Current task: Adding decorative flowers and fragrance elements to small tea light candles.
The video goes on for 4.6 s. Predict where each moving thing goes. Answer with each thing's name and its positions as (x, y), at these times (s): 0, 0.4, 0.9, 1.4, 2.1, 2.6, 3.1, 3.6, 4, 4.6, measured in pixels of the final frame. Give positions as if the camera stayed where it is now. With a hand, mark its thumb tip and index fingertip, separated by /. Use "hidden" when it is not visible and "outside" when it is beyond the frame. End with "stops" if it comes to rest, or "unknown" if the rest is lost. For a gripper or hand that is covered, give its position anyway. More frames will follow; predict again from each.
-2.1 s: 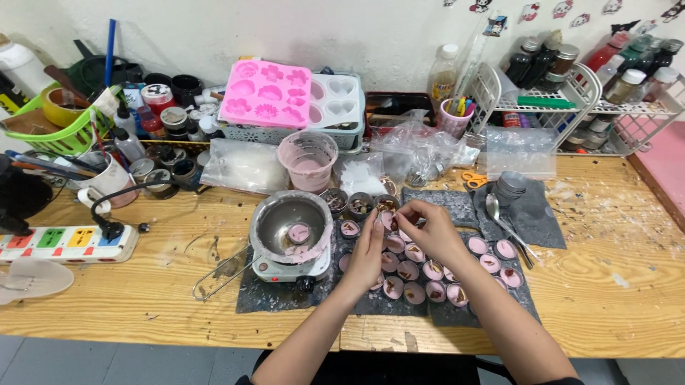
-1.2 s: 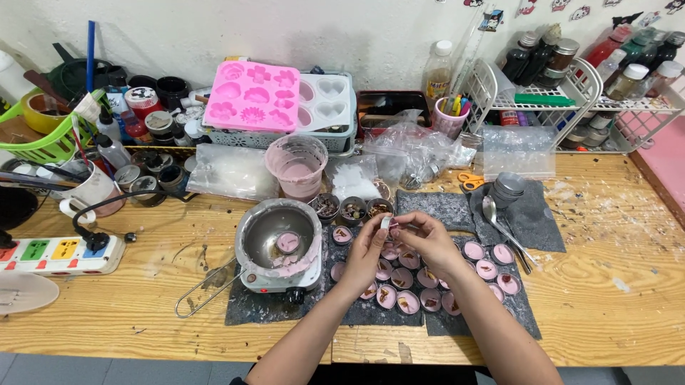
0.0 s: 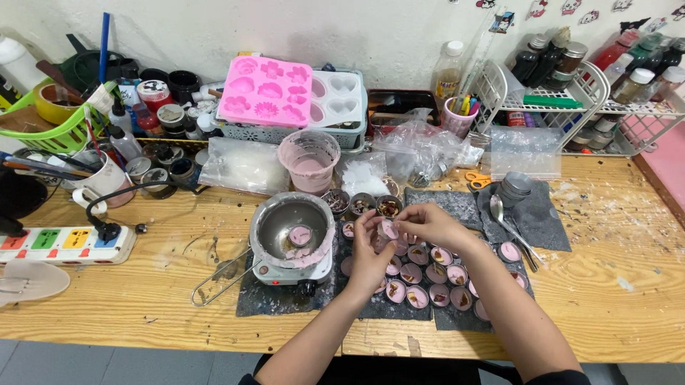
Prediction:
pink tea light candle: (389, 229) (376, 234) (354, 244) stops
pink tea light candle: (349, 229) (349, 229) (349, 229) (349, 229) (355, 231) (400, 214) (408, 222) (410, 231) stops
left hand: (394, 245)/(375, 212) (383, 285)/(369, 252) (367, 298)/(357, 281) (375, 291)/(363, 281) (390, 263)/(377, 268) (406, 231)/(383, 203) (408, 233)/(406, 206) (416, 245)/(415, 214) stops
right hand: (398, 226)/(395, 229) (378, 229)/(379, 228) (352, 238)/(360, 235) (361, 228)/(367, 227) (362, 230)/(369, 231) (408, 215)/(417, 221) (423, 228)/(422, 223) (417, 235)/(414, 223) (415, 235)/(413, 229) (415, 243)/(413, 232)

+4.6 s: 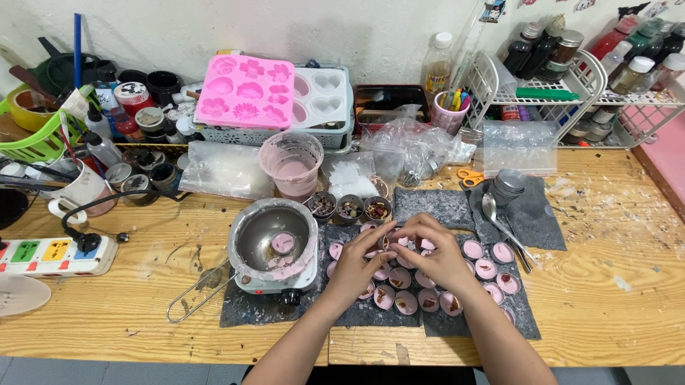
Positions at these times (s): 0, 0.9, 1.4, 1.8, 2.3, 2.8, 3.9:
pink tea light candle: (385, 243) (385, 241) (389, 245) (374, 244) (363, 250) (366, 243) (336, 235)
left hand: (395, 256)/(396, 221) (395, 255)/(391, 221) (384, 259)/(394, 227) (381, 256)/(373, 227) (372, 261)/(360, 234) (369, 285)/(345, 252) (349, 307)/(336, 290)
right hand: (396, 250)/(394, 238) (398, 242)/(402, 237) (392, 249)/(395, 241) (399, 229)/(395, 222) (392, 209)/(387, 200) (365, 257)/(362, 236) (354, 241)/(346, 229)

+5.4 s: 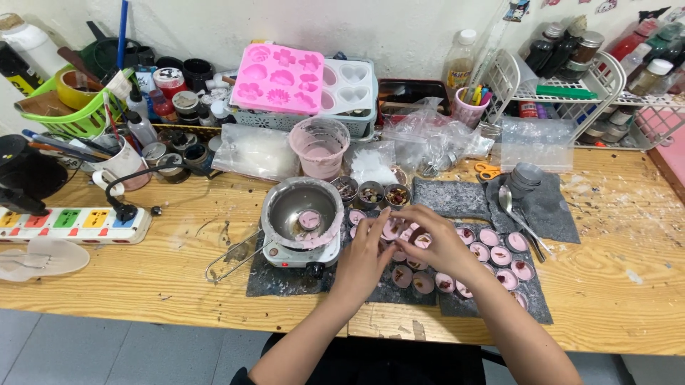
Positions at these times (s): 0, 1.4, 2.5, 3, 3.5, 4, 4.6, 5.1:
pink tea light candle: (392, 229) (399, 228) (395, 234) (391, 230) (390, 240) (357, 253) stops
pink tea light candle: hidden hidden hidden hidden hidden hidden (376, 243) (406, 207)
left hand: (395, 249)/(386, 209) (401, 237)/(394, 219) (405, 245)/(385, 225) (400, 241)/(393, 225) (388, 265)/(372, 228) (365, 296)/(351, 302) (377, 276)/(365, 284) (401, 208)/(406, 199)
right hand: (398, 244)/(393, 213) (407, 229)/(404, 224) (415, 209)/(417, 204) (412, 191)/(407, 185) (391, 256)/(391, 226) (370, 287)/(355, 259) (384, 259)/(378, 236) (411, 221)/(411, 196)

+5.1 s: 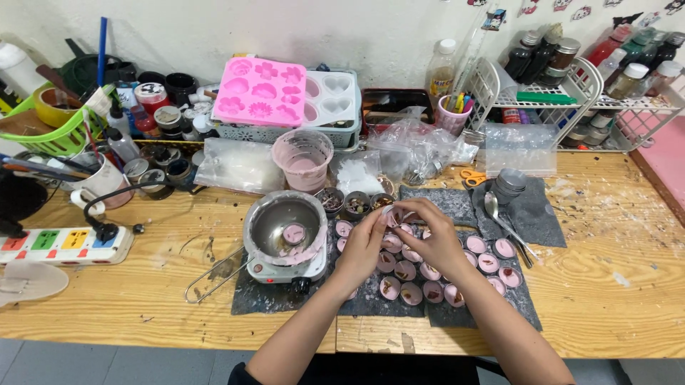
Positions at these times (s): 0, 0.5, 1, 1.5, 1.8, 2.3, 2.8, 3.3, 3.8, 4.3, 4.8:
pink tea light candle: (390, 216) (388, 215) (387, 215) (390, 217) (391, 219) (390, 237) (378, 232) (386, 239) (384, 241) (374, 252) (366, 260)
left hand: (385, 217)/(391, 207) (377, 220)/(389, 214) (379, 220)/(390, 213) (385, 225)/(393, 215) (385, 224)/(395, 216) (383, 237)/(387, 227) (371, 232)/(375, 225) (389, 246)/(383, 229) (391, 250)/(384, 231) (361, 253)/(356, 258) (360, 300)/(354, 289)
right hand: (395, 231)/(394, 205) (402, 226)/(397, 211) (401, 224)/(397, 211) (401, 222)/(399, 215) (400, 223)/(401, 218) (400, 205)/(401, 196) (381, 218)/(376, 198) (386, 251)/(381, 221) (390, 255)/(383, 223) (379, 267)/(373, 237) (367, 264)/(373, 239)

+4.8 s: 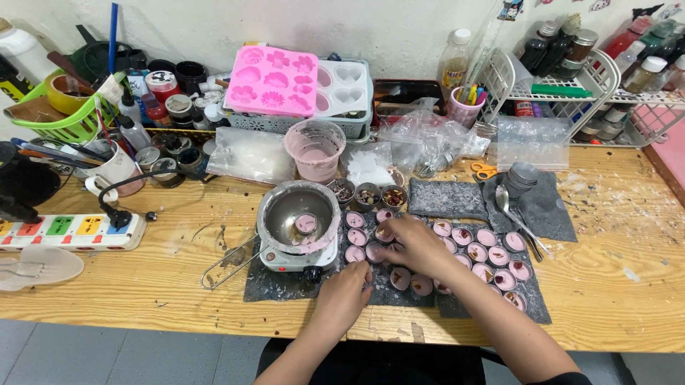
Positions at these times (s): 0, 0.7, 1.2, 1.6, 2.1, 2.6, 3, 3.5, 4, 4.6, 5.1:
pink tea light candle: (383, 233) (388, 220) (401, 204) (402, 207) (404, 208) (403, 207) (404, 208) (405, 208) (404, 211) (388, 223) (390, 221)
left hand: (368, 291)/(363, 281) (377, 234)/(369, 220) (394, 206)/(404, 194) (397, 213)/(405, 199) (399, 216)/(405, 200) (397, 217)/(402, 204) (400, 219)/(405, 202) (400, 218)/(405, 202) (393, 217)/(402, 206) (384, 223)/(389, 213) (380, 218)/(384, 213)
right hand: (377, 256)/(382, 231) (391, 233)/(392, 205) (408, 222)/(409, 206) (411, 216)/(409, 206) (409, 216)/(408, 206) (409, 221)/(410, 210) (408, 219)/(409, 209) (407, 217)/(409, 210) (409, 223)/(412, 218) (410, 190)/(405, 183) (394, 236)/(390, 211)

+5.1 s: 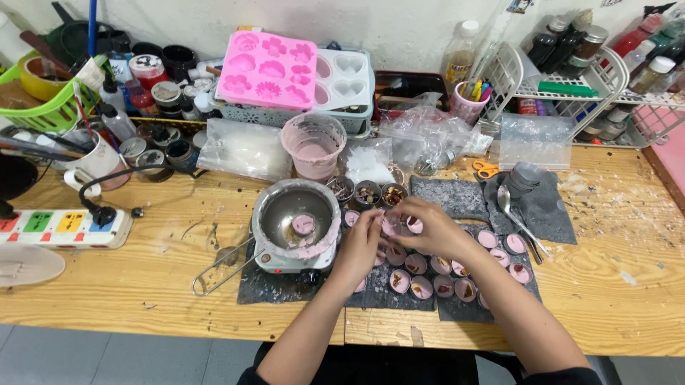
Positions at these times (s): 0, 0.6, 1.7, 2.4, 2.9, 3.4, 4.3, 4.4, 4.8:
pink tea light candle: (390, 225) (373, 236) (375, 219) stops
pink tea light candle: hidden hidden (401, 210) (402, 221) (402, 228) (405, 225) (402, 217) stops
left hand: (380, 221)/(383, 215) (385, 274)/(371, 281) (389, 266)/(374, 274) (394, 277)/(380, 280) (380, 292)/(364, 287) (398, 234)/(390, 221) (394, 216)/(404, 205) stops
right hand: (394, 240)/(390, 214) (385, 246)/(368, 219) (402, 225)/(398, 202) (401, 236)/(397, 210) (403, 241)/(401, 214) (409, 242)/(410, 212) (411, 226)/(409, 214) stops

